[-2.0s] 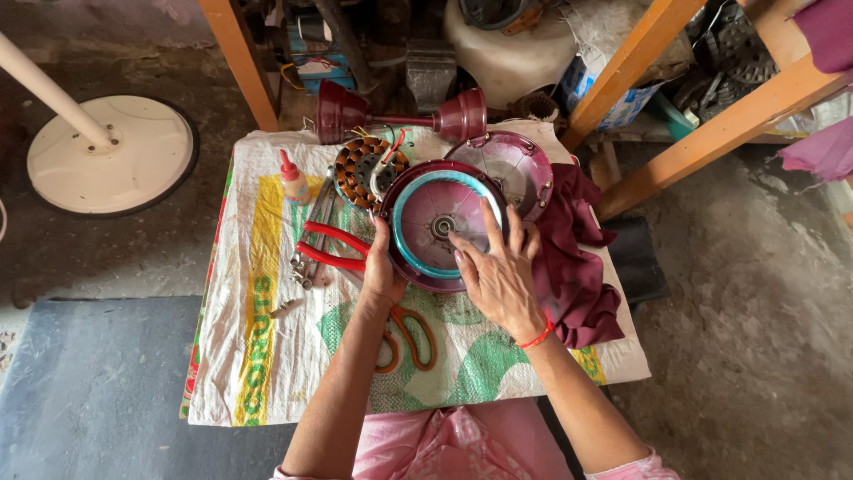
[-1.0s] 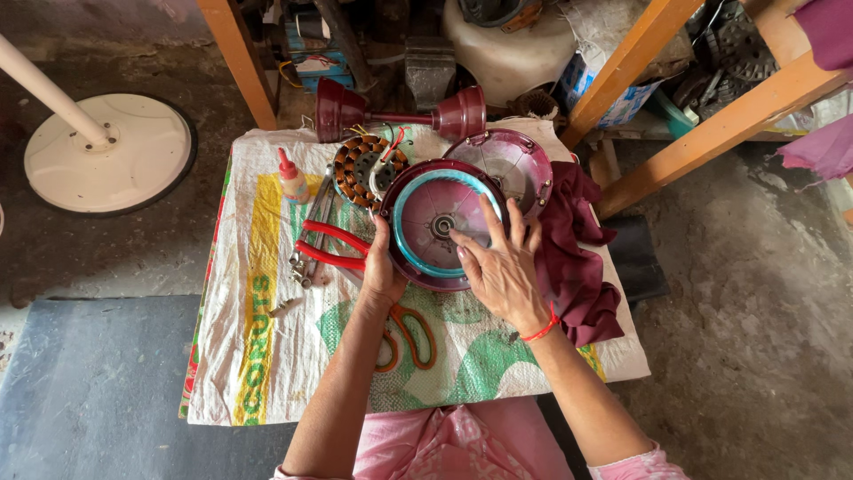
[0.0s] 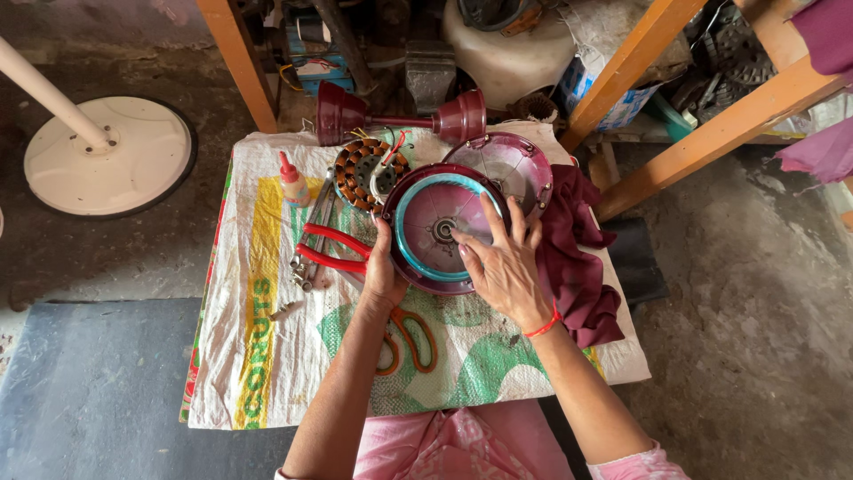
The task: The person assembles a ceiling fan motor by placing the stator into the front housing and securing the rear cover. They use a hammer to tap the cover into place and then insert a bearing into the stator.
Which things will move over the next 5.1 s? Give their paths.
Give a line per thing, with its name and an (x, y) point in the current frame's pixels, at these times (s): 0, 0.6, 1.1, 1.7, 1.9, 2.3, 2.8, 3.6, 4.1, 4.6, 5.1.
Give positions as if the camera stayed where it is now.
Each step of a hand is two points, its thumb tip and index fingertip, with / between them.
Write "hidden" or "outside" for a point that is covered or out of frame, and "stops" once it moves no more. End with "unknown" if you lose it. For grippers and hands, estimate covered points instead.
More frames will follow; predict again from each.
right hand: (463, 250)/(454, 235) (451, 248)/(446, 230) (458, 242)/(447, 218) (463, 246)/(455, 220) (461, 256)/(455, 229) (454, 262)/(446, 242) (464, 241)/(458, 222) (544, 260)/(543, 260) (534, 265)/(549, 238) (535, 262)/(555, 270) (558, 219)/(551, 225)

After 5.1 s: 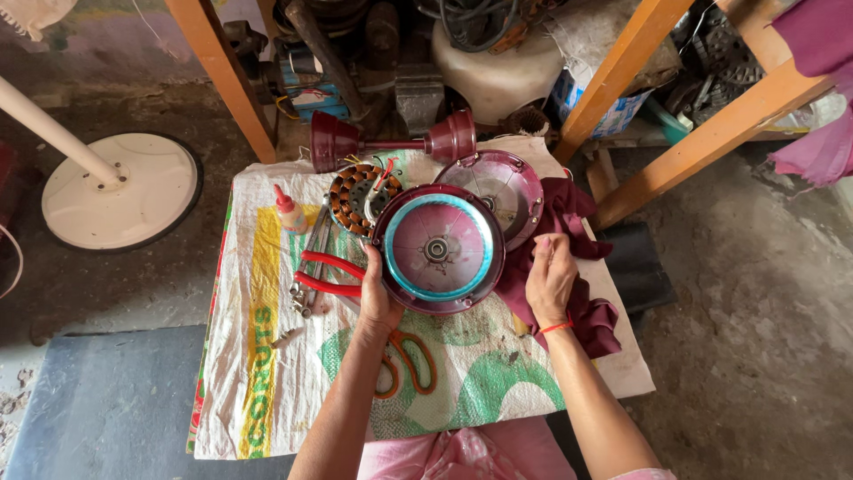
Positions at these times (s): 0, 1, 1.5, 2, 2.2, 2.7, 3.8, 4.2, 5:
maroon motor housing with blue ring: (437, 248) (440, 253) (438, 255) (439, 252) (436, 249) (442, 251) (467, 291) stops
orange-handled scissors: (401, 351) (401, 351) (401, 351) (401, 351) (401, 351) (401, 351) (401, 351) (400, 371) (379, 389)
left hand: (366, 247)/(405, 239) (369, 249)/(408, 243) (369, 248)/(405, 243) (370, 246)/(408, 243) (369, 248)/(404, 243) (373, 249)/(406, 242) (428, 325)/(408, 324) (409, 339)/(389, 337) (372, 355)/(339, 309)
right hand: (546, 236)/(541, 241) (526, 249)/(533, 264) (525, 244)/(532, 260) (527, 244)/(531, 259) (526, 243)/(529, 256) (501, 255)/(514, 241) (517, 253)/(515, 267) (511, 254)/(524, 272) (512, 252)/(522, 269)

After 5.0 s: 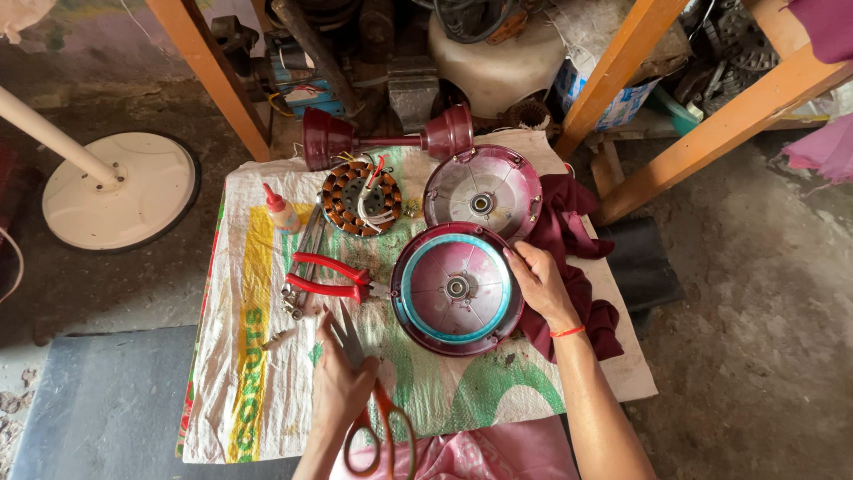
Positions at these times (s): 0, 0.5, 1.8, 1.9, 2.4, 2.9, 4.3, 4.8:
maroon motor housing with blue ring: (457, 288) (458, 287) (458, 291) (459, 290) (458, 290) (458, 291) (429, 287) (421, 286)
red-handled pliers: (339, 279) (339, 279) (328, 273) (327, 271) (321, 271) (327, 269) (302, 291) (302, 291)
left hand: (364, 358)/(330, 311) (325, 465)/(321, 427) (394, 293)/(382, 282) (395, 295)/(382, 275) (377, 301)/(357, 277) (360, 295)/(358, 275) (365, 275)/(366, 269) (357, 272)/(360, 265)
right hand: (507, 252)/(517, 269) (507, 253)/(517, 268) (504, 251)/(513, 266) (507, 252)/(511, 264) (505, 251)/(518, 266) (503, 251)/(520, 268) (493, 275)/(485, 256) (528, 205)/(547, 202)

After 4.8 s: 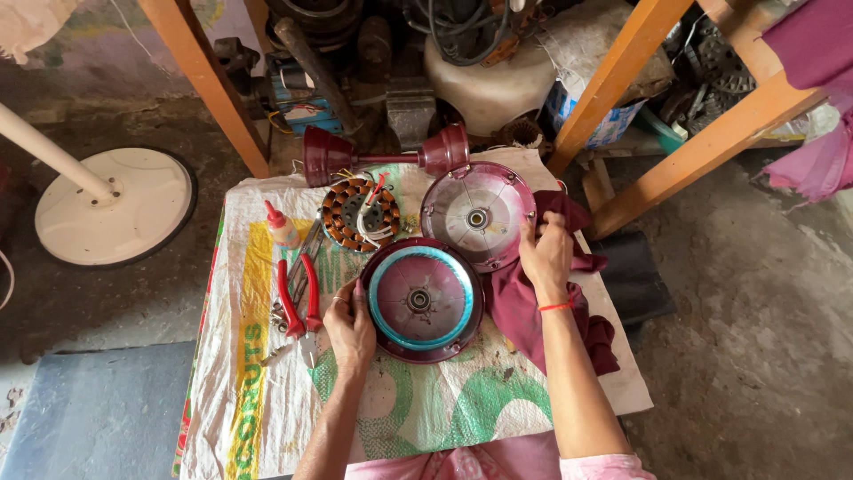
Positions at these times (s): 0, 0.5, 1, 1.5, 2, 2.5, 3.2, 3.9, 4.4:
maroon motor cover with grey interior: (478, 216) (478, 216) (542, 212) (537, 219) (529, 236) stops
left hand: (356, 287)/(359, 279) (355, 289)/(356, 281) (356, 288)/(356, 284) (355, 290)/(354, 284) (362, 290)/(356, 276) (360, 274)/(363, 261) stops
right hand: (525, 219)/(542, 216) (532, 220)/(535, 236) (597, 228)/(582, 247) (589, 238)/(574, 251) (582, 246)/(569, 260) (586, 246)/(584, 267) (589, 247)/(592, 253) (389, 222)/(396, 197) (355, 204)/(352, 196)

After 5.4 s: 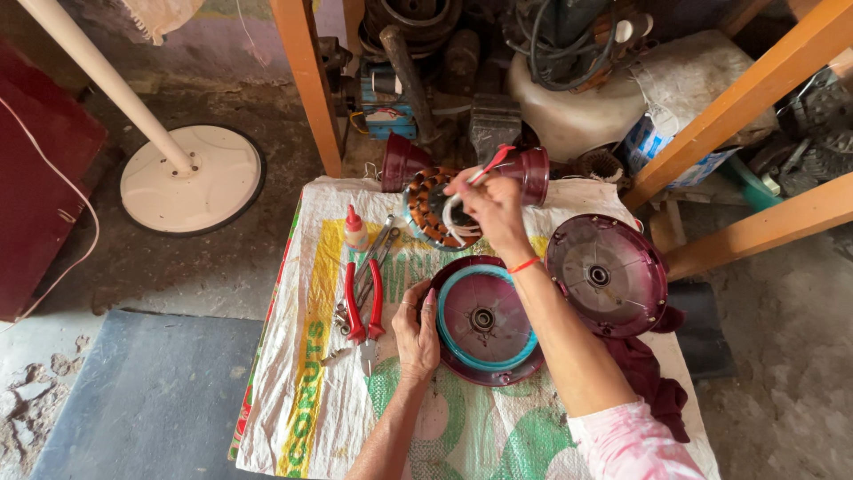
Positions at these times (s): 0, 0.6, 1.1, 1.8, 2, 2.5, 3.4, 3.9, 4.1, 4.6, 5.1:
copper-wound stator with wires: (445, 208) (533, 252) (538, 271) (532, 268) (524, 274) (525, 278) (509, 303) (497, 313) stops
right hand: (463, 182)/(455, 189) (539, 251)/(530, 240) (497, 277)/(508, 257) (586, 255)/(581, 252) (546, 264)/(543, 265) (563, 267)/(557, 261) (548, 273)/(540, 274) (513, 290)/(511, 296) (507, 295)/(508, 299) stops

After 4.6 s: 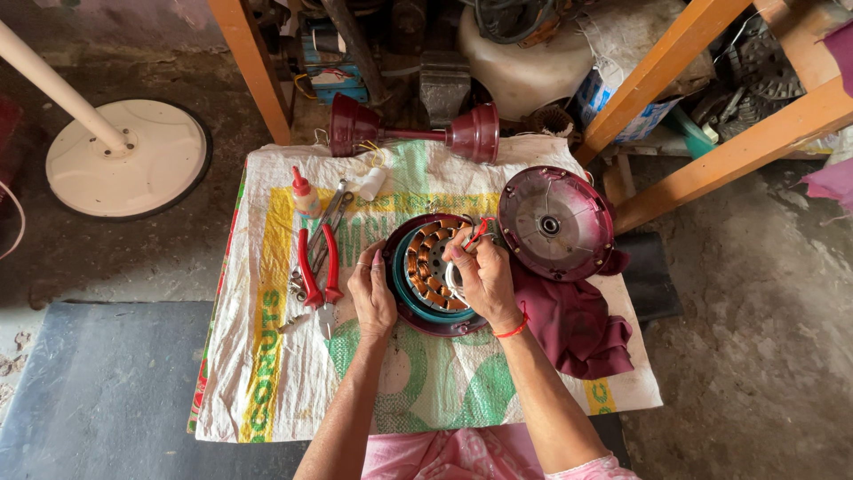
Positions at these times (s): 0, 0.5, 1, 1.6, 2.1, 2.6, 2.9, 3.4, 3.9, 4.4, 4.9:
copper-wound stator with wires: (448, 265) (447, 266) (446, 267) (446, 259) (430, 175) (434, 175) (438, 181) (440, 187) stops
left hand: (376, 254)/(382, 242) (378, 254)/(383, 241) (379, 254)/(384, 242) (377, 255)/(382, 243) (380, 256)/(384, 244) (387, 260)/(384, 245) (381, 266)/(380, 248) (378, 268)/(380, 250) (370, 273)/(373, 259) (370, 272)/(372, 259) (372, 275)/(362, 263)
right hand: (454, 246)/(455, 248) (453, 247)/(454, 249) (451, 248)/(451, 250) (466, 233)/(462, 236) (434, 144)/(436, 148) (437, 141)/(439, 146) (441, 147)/(442, 151) (442, 154)/(445, 157) (527, 233)/(557, 214) (527, 242)/(548, 231) (584, 258)/(608, 263)

